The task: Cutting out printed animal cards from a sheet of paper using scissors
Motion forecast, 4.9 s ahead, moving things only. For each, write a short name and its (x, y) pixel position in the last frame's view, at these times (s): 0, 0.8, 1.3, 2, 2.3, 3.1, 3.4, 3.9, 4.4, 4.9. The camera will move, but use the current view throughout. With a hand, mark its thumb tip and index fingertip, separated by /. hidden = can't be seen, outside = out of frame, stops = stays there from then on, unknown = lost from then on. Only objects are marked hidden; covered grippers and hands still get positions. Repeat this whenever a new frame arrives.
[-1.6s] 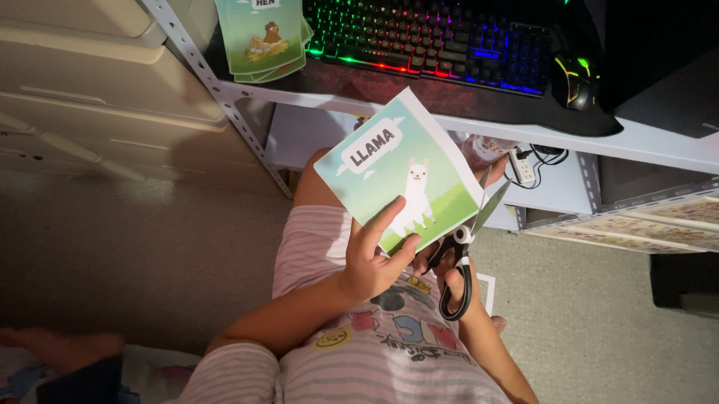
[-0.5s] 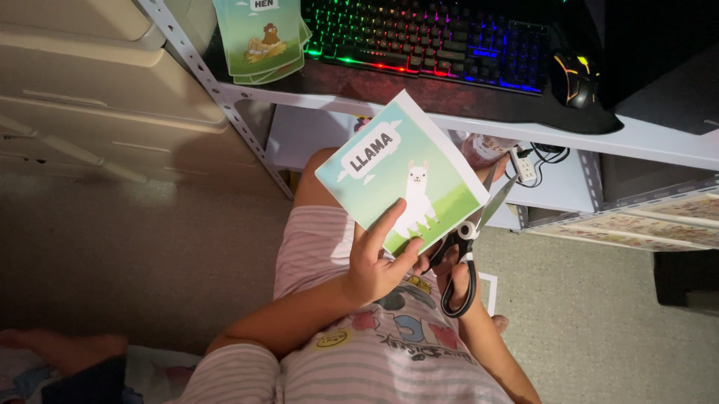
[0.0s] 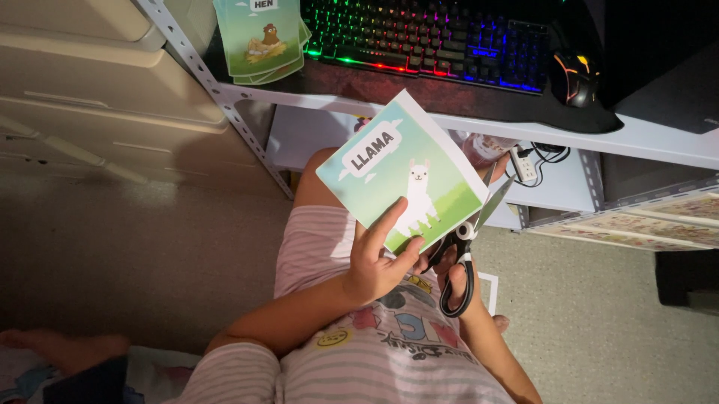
llama picture card: (401, 174) (401, 176) (401, 178) (400, 175) (399, 172) (400, 156) (403, 153) stops
black-handled scissors: (465, 232) (465, 233) (465, 234) (464, 233) (461, 234) (454, 238) (449, 242) (444, 247) stops
left hand: (421, 240)/(402, 206) (420, 241)/(401, 207) (422, 239)/(401, 203) (420, 239)/(402, 207) (417, 235)/(397, 203) (405, 212)/(381, 165) (405, 208)/(382, 157) (399, 202)/(387, 146) stops
right hand: (458, 269)/(438, 270) (457, 270)/(435, 270) (457, 268)/(434, 271) (451, 264)/(429, 270) (458, 266)/(436, 271) (447, 273)/(425, 242) (443, 278)/(420, 248) (439, 285)/(417, 255) stops

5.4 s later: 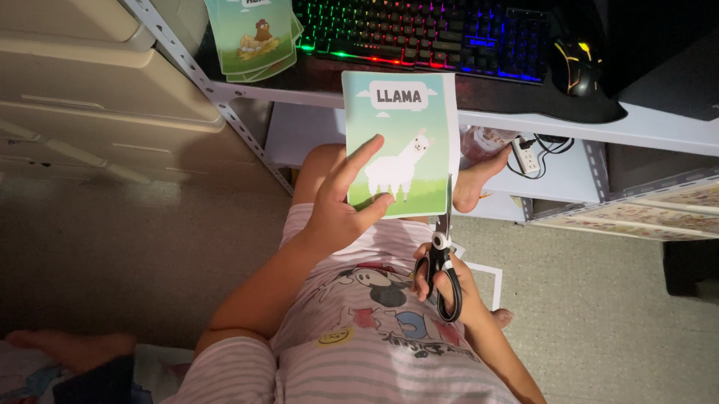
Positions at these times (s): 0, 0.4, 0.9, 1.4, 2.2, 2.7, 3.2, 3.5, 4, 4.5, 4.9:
llama picture card: (400, 145) (400, 144) (413, 158) (410, 159) (422, 176) (428, 190) (420, 194) (425, 212) (421, 214) (424, 221) (422, 222)
black-handled scissors: (440, 241) (441, 241) (446, 240) (444, 240) (454, 251) (465, 244) (457, 248) (466, 249) (461, 259) stops
left hand: (392, 198)/(381, 138) (394, 197)/(380, 137) (401, 208)/(390, 155) (400, 210)/(389, 156) (407, 225)/(401, 169) (407, 237)/(406, 185) (408, 229)/(404, 175) (410, 233)/(412, 186) (405, 235)/(408, 190) (405, 239)/(409, 195) (406, 239)/(410, 196)
right hand: (436, 276)/(415, 256) (433, 274)/(415, 256) (440, 276)/(417, 252) (432, 273)/(417, 253) (428, 260)/(418, 261) (434, 259)/(429, 258) (428, 260)/(426, 261) (439, 267)/(431, 250) (437, 265)/(434, 257) (438, 260)/(436, 243) (439, 258)/(439, 245)

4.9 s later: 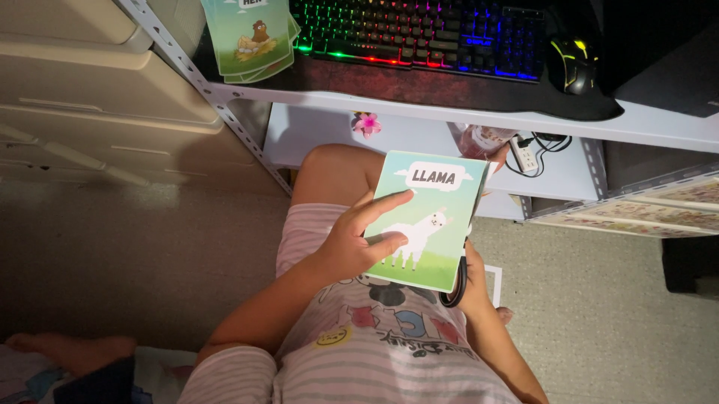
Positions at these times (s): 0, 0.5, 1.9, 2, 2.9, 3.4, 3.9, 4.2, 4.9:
black-handled scissors: (464, 256) (463, 256) (481, 235) (481, 235) (480, 234) (476, 232) (479, 233) (480, 232) (474, 234)
left hand: (405, 239)/(409, 195) (403, 240)/(404, 186) (365, 234)/(387, 205) (365, 233)/(388, 204) (371, 235)/(394, 204) (370, 236)/(393, 205) (370, 238)/(393, 207) (372, 237)/(394, 206) (362, 224)/(383, 195)
right hand: (439, 257)/(438, 244) (438, 257)/(438, 245) (450, 260)/(452, 238) (449, 265)/(451, 236) (449, 259)/(454, 241) (441, 259)/(448, 229) (449, 258)/(456, 219) (452, 257)/(455, 222) (451, 263)/(446, 250)

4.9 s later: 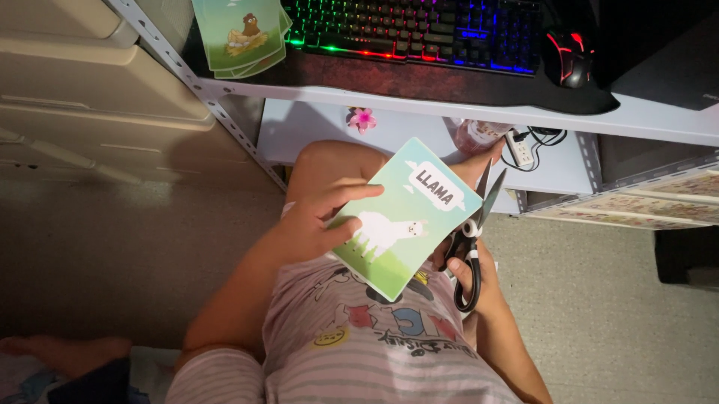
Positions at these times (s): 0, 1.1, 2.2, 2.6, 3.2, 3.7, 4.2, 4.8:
llama picture card: (403, 217) (380, 200) (378, 193) (379, 192) (385, 172) (354, 89) (227, 7) (224, 25)
black-handled scissors: (471, 229) (457, 240) (454, 247) (454, 245) (464, 235) (442, 213) (426, 218) (403, 235)
left hand: (357, 221)/(378, 190) (340, 189)/(363, 167) (340, 170)/(365, 153) (339, 169)/(366, 152) (338, 164)/(363, 136) (320, 124)/(308, 82) (217, 51)/(194, 7) unknown
right hand: (448, 259)/(442, 245) (442, 274)/(433, 251) (443, 279)/(433, 263) (443, 276)/(434, 264) (448, 256)/(442, 245) (422, 239)/(423, 225) (415, 239)/(417, 234) (396, 255)/(396, 248)

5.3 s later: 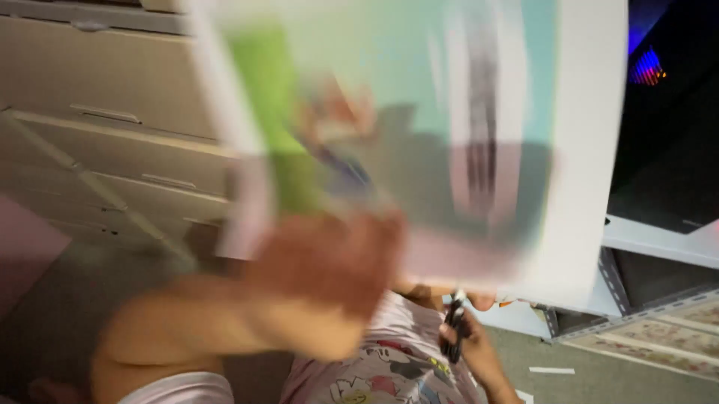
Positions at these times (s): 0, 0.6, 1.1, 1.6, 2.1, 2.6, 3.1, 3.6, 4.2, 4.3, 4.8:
black-handled scissors: (455, 314) (484, 318) (531, 282) (568, 264) (489, 300) (460, 298) (468, 305) (470, 304) (475, 308) stops
printed duck and rooster sheet: (416, 140) (427, 247) (430, 264) (445, 267) (402, 225) (396, 224) (398, 224) stops
left hand: (463, 287)/(508, 204) (438, 325)/(456, 281) (403, 269)/(375, 221) (384, 245)/(377, 238) (341, 218)/(336, 223) (329, 216)/(327, 213) (330, 214)/(327, 215) (330, 217)/(326, 214) (326, 217)/(323, 211) stops
right hand: (439, 327)/(438, 330) (451, 318)/(471, 285) (480, 290)/(508, 279) (516, 275)/(545, 262) (471, 317)/(469, 304) (451, 325)/(443, 303) (465, 335)/(451, 310) (473, 335)/(451, 310) (480, 339)/(454, 315) (481, 339)/(455, 316) (483, 343)/(455, 321)

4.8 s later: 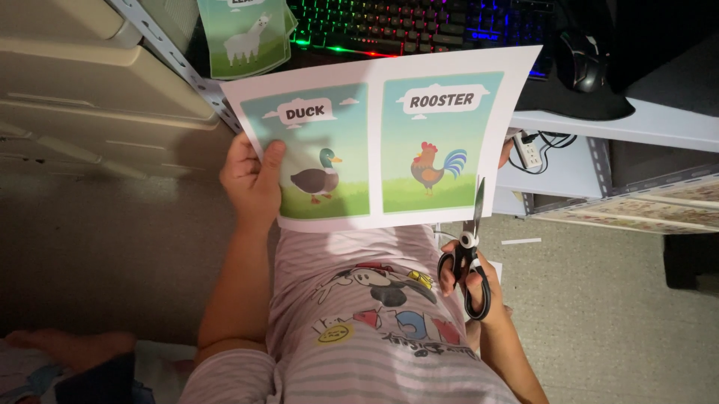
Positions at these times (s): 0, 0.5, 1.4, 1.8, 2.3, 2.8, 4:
black-handled scissors: (469, 240) (468, 241) (468, 243) (470, 245) (471, 247) (479, 251) (484, 267)
printed duck and rooster sheet: (380, 145) (378, 145) (384, 154) (388, 158) (388, 159) (394, 171) (403, 183)
left hand: (275, 144)/(268, 136) (273, 140)/(266, 133) (283, 146)/(280, 144) (287, 147)/(285, 144) (290, 148)/(289, 147) (296, 152)/(296, 152) (305, 160)/(307, 157)
right hand: (476, 278)/(444, 249) (472, 278)/(442, 252) (454, 271)/(445, 250) (453, 269)/(446, 249) (451, 267)/(448, 253) (454, 261)/(451, 260) (459, 260)/(461, 250)

